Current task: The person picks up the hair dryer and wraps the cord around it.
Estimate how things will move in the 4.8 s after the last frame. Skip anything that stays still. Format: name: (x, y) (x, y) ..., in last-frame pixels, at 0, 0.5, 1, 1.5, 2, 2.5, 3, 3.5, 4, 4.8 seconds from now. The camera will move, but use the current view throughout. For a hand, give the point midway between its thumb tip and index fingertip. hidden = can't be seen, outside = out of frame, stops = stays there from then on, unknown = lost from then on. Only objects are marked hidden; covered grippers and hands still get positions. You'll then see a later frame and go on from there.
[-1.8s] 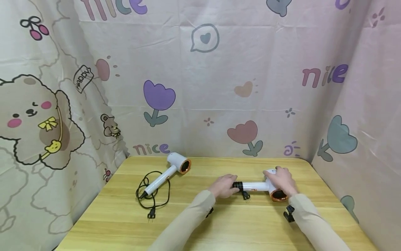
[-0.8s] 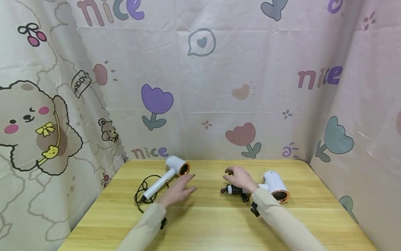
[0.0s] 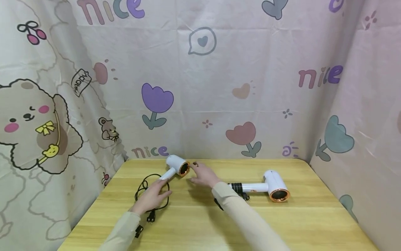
white hair dryer with black cord: (171, 172) (170, 172) (170, 172) (174, 174) (185, 175) (193, 178) (202, 172) (216, 168) (234, 165) (272, 150)
left hand: (165, 186) (165, 185) (163, 186) (155, 186) (152, 186) (159, 189) (167, 183) (178, 173) (183, 167) (163, 163)
right hand: (184, 174) (175, 174) (175, 175) (177, 175) (187, 173) (196, 168) (205, 172) (219, 162) (239, 158) (284, 152)

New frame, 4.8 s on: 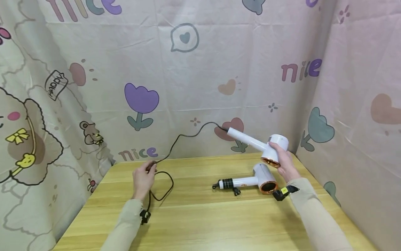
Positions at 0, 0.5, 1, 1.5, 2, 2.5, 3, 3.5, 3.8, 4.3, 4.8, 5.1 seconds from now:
white hair dryer with black cord: (259, 145) (251, 152) (239, 159) (235, 161) (235, 160) (232, 158) (233, 156) (235, 161) (238, 161) (242, 154) (243, 153) (239, 155)
left hand: (151, 164) (163, 168) (187, 150) (195, 152) (198, 157) (194, 157) (199, 160) (196, 156) (194, 155) (199, 165) (201, 166) (202, 164)
right hand: (270, 146) (263, 149) (248, 155) (243, 156) (243, 153) (239, 150) (241, 148) (243, 152) (245, 154) (251, 151) (251, 146) (248, 146)

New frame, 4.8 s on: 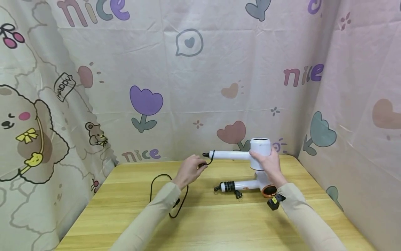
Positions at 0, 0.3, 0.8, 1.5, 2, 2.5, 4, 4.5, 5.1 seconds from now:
white hair dryer with black cord: (245, 155) (242, 157) (241, 162) (247, 160) (251, 153) (249, 155) (245, 167) (244, 167) (251, 156)
left hand: (204, 167) (205, 166) (202, 159) (198, 163) (206, 171) (210, 169) (199, 157) (202, 161) (203, 168)

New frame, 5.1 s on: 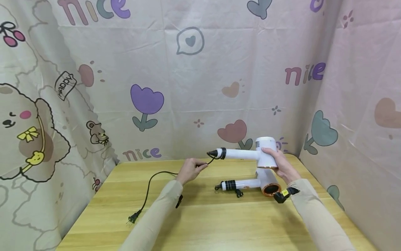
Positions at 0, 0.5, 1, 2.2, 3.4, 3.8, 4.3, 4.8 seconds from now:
white hair dryer with black cord: (252, 155) (252, 151) (248, 155) (245, 157) (252, 158) (254, 149) (255, 148) (257, 147)
left hand: (204, 167) (211, 171) (211, 165) (202, 150) (203, 165) (208, 171) (217, 171) (215, 171)
right hand: (261, 150) (260, 147) (256, 147) (251, 147) (259, 150) (265, 144) (266, 142) (268, 143)

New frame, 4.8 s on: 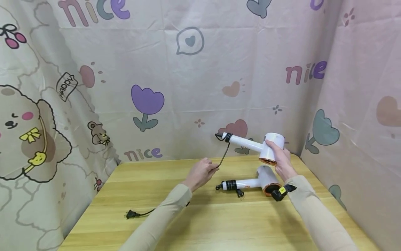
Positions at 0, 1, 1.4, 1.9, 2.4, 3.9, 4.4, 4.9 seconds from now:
white hair dryer with black cord: (258, 147) (248, 159) (245, 162) (248, 165) (252, 163) (252, 152) (249, 157) (246, 160)
left hand: (216, 170) (209, 157) (211, 159) (206, 157) (207, 168) (217, 172) (215, 169) (210, 166)
right hand: (269, 143) (254, 148) (250, 151) (255, 153) (261, 152) (264, 150) (259, 149) (253, 152)

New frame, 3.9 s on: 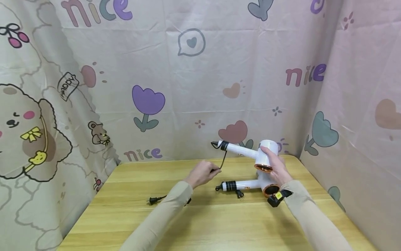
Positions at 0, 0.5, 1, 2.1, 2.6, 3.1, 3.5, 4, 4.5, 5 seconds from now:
white hair dryer with black cord: (252, 153) (250, 158) (246, 161) (246, 167) (248, 167) (251, 160) (253, 150) (255, 151) (252, 157) (244, 161)
left hand: (218, 173) (215, 170) (211, 166) (207, 158) (203, 159) (203, 166) (210, 169) (217, 171) (212, 161) (209, 158)
right hand: (264, 151) (260, 150) (253, 153) (252, 156) (256, 156) (261, 151) (264, 147) (268, 144) (260, 147) (250, 150)

